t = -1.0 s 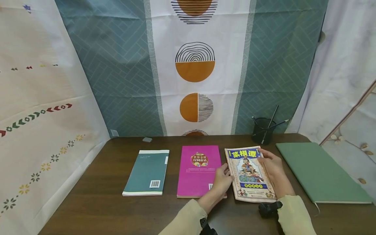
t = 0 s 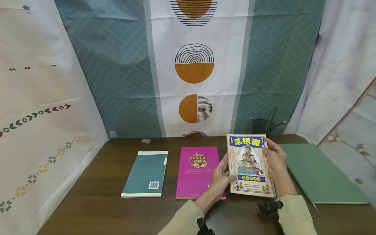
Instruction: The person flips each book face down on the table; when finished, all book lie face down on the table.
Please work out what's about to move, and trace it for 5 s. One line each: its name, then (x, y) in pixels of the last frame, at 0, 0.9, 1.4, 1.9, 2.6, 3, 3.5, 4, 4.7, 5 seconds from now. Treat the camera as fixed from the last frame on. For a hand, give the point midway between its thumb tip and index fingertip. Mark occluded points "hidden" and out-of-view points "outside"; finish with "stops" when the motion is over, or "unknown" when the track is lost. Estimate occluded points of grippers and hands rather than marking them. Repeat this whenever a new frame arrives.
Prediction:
beige illustrated book with blue title banner: (250, 164) (251, 161) (251, 160) (250, 160) (248, 158) (247, 157) (244, 157) (243, 156) stops
left hand: (230, 165) (232, 163) (235, 163) (238, 164) (238, 163) (238, 162) (237, 161) (236, 162) (239, 163) (241, 163)
right hand: (264, 142) (265, 139) (264, 139) (261, 139) (254, 137) (249, 135) (241, 133) (237, 134) (241, 133) (244, 132)

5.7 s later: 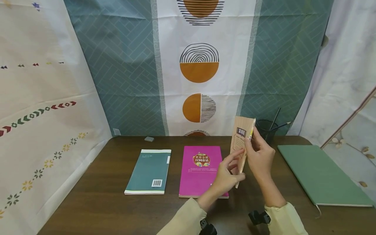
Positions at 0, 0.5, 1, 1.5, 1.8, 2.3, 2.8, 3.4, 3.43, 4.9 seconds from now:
beige illustrated book with blue title banner: (241, 151) (238, 148) (236, 146) (239, 146) (240, 147) (243, 147) (248, 149) (254, 150) (254, 150) (257, 154)
left hand: (244, 162) (240, 159) (239, 156) (237, 152) (233, 151) (232, 153) (232, 155) (233, 155) (233, 155) (238, 160)
right hand: (249, 131) (250, 132) (249, 132) (254, 130) (257, 130) (262, 129) (269, 128) (277, 128) (277, 128) (275, 131)

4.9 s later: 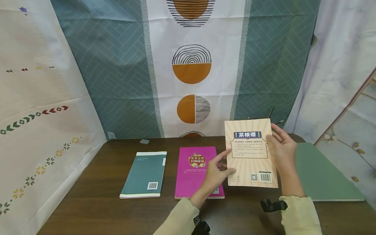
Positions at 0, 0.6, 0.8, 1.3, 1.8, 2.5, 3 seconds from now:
beige illustrated book with blue title banner: (251, 153) (250, 157) (250, 158) (250, 164) (249, 167) (248, 169) (248, 171)
left hand: (232, 160) (232, 163) (232, 164) (233, 171) (232, 174) (231, 175) (232, 178)
right hand: (268, 130) (265, 135) (265, 136) (264, 143) (260, 146) (258, 149) (257, 151)

